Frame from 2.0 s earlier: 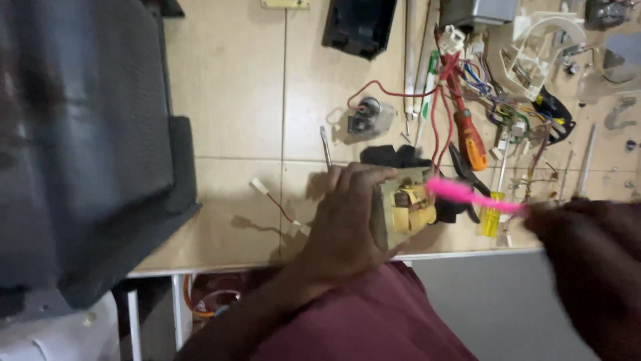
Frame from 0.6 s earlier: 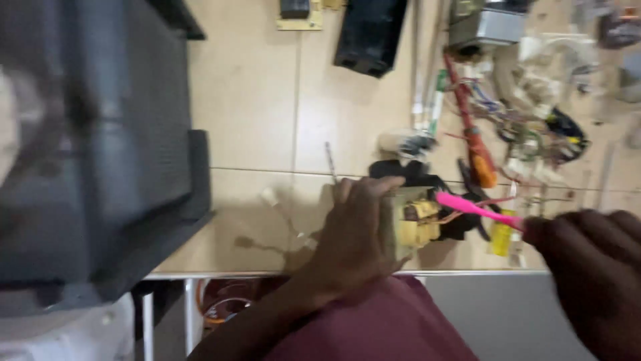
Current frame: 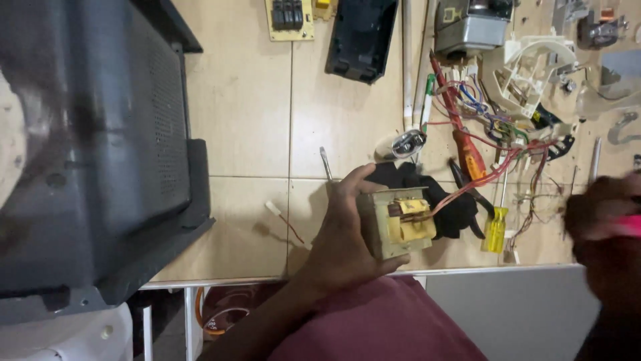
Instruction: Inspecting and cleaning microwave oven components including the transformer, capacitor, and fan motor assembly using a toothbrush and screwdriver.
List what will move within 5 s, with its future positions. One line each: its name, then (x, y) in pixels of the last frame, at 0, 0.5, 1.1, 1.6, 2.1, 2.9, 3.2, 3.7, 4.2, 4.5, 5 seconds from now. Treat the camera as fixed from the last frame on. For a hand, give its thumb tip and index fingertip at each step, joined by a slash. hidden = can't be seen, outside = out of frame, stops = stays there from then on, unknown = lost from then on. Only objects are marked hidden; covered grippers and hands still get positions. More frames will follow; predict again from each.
pink toothbrush: (629, 225) (417, 225) (380, 228) (413, 234) (345, 155) (205, 89) (210, 81) (296, 102) (309, 116) (291, 103) (294, 93)
silver capacitor: (403, 144) (394, 131) (381, 129) (381, 129) (363, 143) (206, 70) (203, 68) (247, 30) stops
yellow-handled flathead screwdriver: (327, 167) (327, 167) (396, 185) (430, 191) hidden hidden hidden hidden (484, 246) stops
left hand: (408, 261)/(370, 166) (374, 242)/(329, 149) (347, 216)/(297, 137) (358, 209)/(300, 112) (341, 266)/(268, 180) (296, 196)/(208, 173) (291, 179)/(205, 166) (306, 149)/(200, 133) (281, 135)/(223, 114) (255, 104)/(222, 107) (269, 92)/(240, 76)
right hand: (605, 225)/(587, 238) (433, 237)/(423, 207) (405, 234)/(397, 192) (436, 232)/(432, 197) (369, 164)/(368, 116) (202, 110)/(200, 63) (230, 96)/(213, 41) (286, 123)/(273, 109) (301, 139)/(314, 144) (297, 128)/(302, 128) (300, 123)/(303, 125)

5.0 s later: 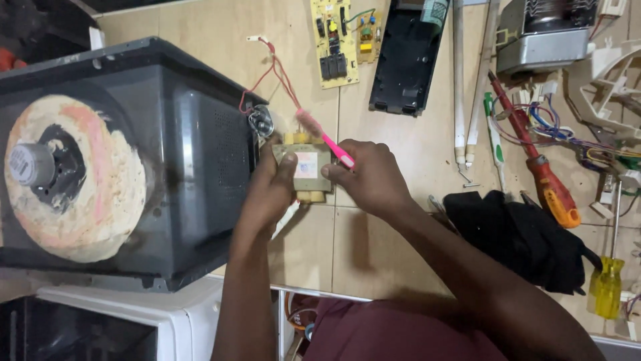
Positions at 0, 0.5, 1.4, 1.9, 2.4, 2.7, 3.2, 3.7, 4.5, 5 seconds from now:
pink toothbrush: (329, 141) (322, 145) (398, 177) (399, 192) (375, 156) (386, 169) stops
black fabric glove: (521, 239) (521, 239) (521, 239) (521, 239) (521, 239) (521, 239) (493, 242) (570, 278) outside outside
left hand: (294, 150)/(282, 134) (281, 152)/(271, 141) (328, 189)/(265, 140) (317, 154)/(258, 104) (387, 220)/(357, 183) (395, 274)/(383, 243) (417, 289)/(421, 261) (447, 333)/(465, 299) (594, 302)/(614, 281) (565, 342)/(569, 296)
right hand: (327, 170)/(332, 170) (320, 174)/(321, 177) (394, 211)/(395, 172) (399, 235)/(398, 193) (395, 220)/(379, 175) (412, 242)/(402, 222) (531, 269)/(562, 224) (638, 297)/outside outside outside

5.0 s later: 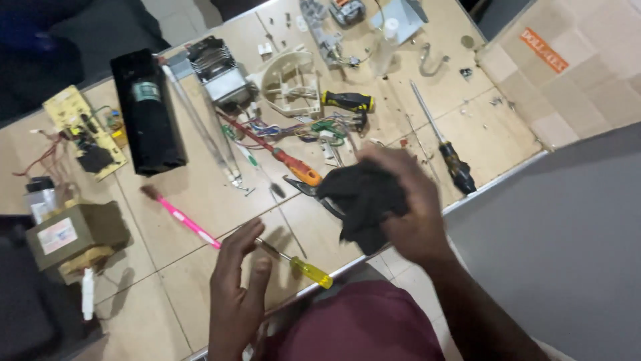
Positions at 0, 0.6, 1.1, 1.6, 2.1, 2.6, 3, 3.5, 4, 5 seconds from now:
black fabric glove: (363, 201) (198, 312) (164, 303) (145, 312) stops
pair of small screws: (245, 190) (245, 190) (245, 190) (245, 190) hidden hidden hidden hidden hidden (279, 218)
left hand: (264, 259)/(265, 228) outside/(173, 306) (177, 320)/(148, 292) (203, 257)/(179, 236) (231, 212)/(239, 209) (240, 222)/(246, 217) (241, 227)/(246, 218) (240, 233)/(246, 223) (253, 240)/(253, 235) (274, 220)/(263, 197)
right hand: (371, 208)/(362, 154) (224, 332)/(178, 294) (244, 300)/(229, 265) (286, 214)/(281, 190) (285, 211)/(278, 187) (274, 220)/(264, 197) (259, 235)/(251, 213) (261, 241)/(261, 220) (264, 240)/(262, 222) (280, 209)/(271, 202)

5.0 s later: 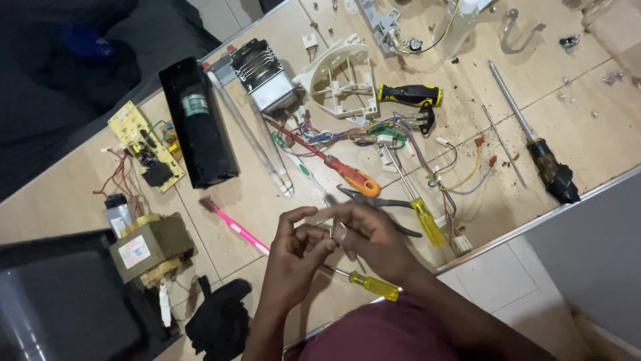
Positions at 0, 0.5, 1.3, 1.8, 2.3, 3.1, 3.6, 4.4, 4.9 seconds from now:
white plastic fan bracket: (340, 82) (340, 82) (347, 63) (323, 92) (327, 130) (303, 150) (293, 163) (274, 202) (308, 199)
left hand: (330, 240)/(317, 212) (341, 155)/(342, 145) (356, 114)/(346, 35) (348, 151)/(320, 90) (325, 222)/(142, 163) (316, 213)/(303, 189) (311, 250)/(291, 184) (174, 226)/(222, 169) (192, 223)/(243, 177)
right hand: (336, 229)/(326, 220) (370, 203)/(374, 206) (371, 203)/(353, 198) (384, 201)/(376, 158) (377, 186)/(353, 187) (360, 209)/(344, 205) (369, 234)/(342, 220) (394, 202)/(387, 198) (395, 201)/(390, 189)

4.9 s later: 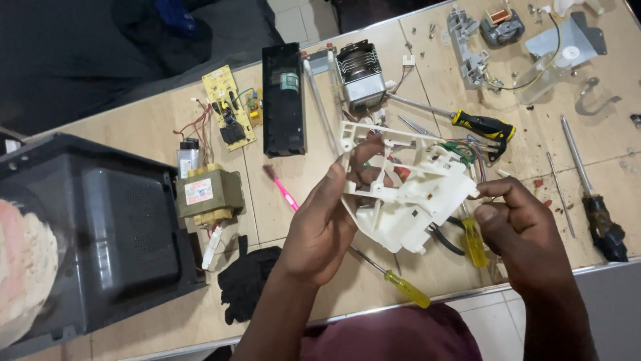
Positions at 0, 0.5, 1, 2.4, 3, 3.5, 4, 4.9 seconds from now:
white plastic fan bracket: (403, 187) (403, 193) (399, 201) (158, 244) (251, 293) (338, 179) (444, 103) (408, 192)
fan motor with copper coil: (501, 27) (501, 27) (501, 27) (501, 27) (501, 27) (501, 27) (507, 28) (619, 96)
left hand: (335, 166)/(377, 144) (329, 166)/(372, 152) (316, 164)/(369, 155) (127, 263)/(133, 221) (205, 307)/(226, 275) (293, 181)/(318, 159) (401, 103)/(408, 93) (388, 206)/(387, 192)
right hand: (482, 208)/(475, 199) (484, 210)/(472, 200) (482, 214)/(469, 201) (403, 241)/(390, 235) (360, 228)/(360, 230) (489, 144)/(488, 136) (491, 37)/outside (612, 146)/outside

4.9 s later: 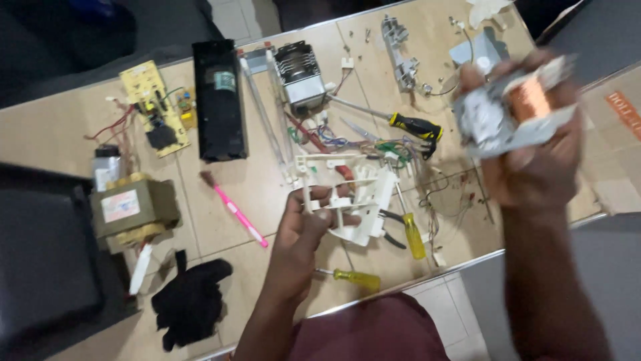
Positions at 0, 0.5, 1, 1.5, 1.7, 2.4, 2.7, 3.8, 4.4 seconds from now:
white plastic fan bracket: (346, 197) (328, 206) (302, 189) (307, 196) (301, 202) (331, 225) (339, 229) (327, 311) (344, 286)
fan motor with copper coil: (513, 108) (372, 225) (339, 213) (408, 247) (454, 263) (454, 249) (432, 244) (354, 257) (324, 268)
left hand: (327, 212)/(326, 198) (330, 225)/(345, 195) (327, 236)/(319, 200) (311, 266)/(276, 192) (287, 264)/(281, 187) (277, 239)/(306, 196) (284, 230)/(319, 198) (310, 254)/(347, 260) (290, 269)/(326, 249)
right hand: (510, 151)/(529, 61) (392, 260)/(400, 144) (363, 250)/(381, 195) (387, 291)/(402, 209) (424, 278)/(450, 209) (426, 299)/(464, 192) (402, 282)/(440, 188) (369, 278)/(334, 277) (351, 254)/(350, 231)

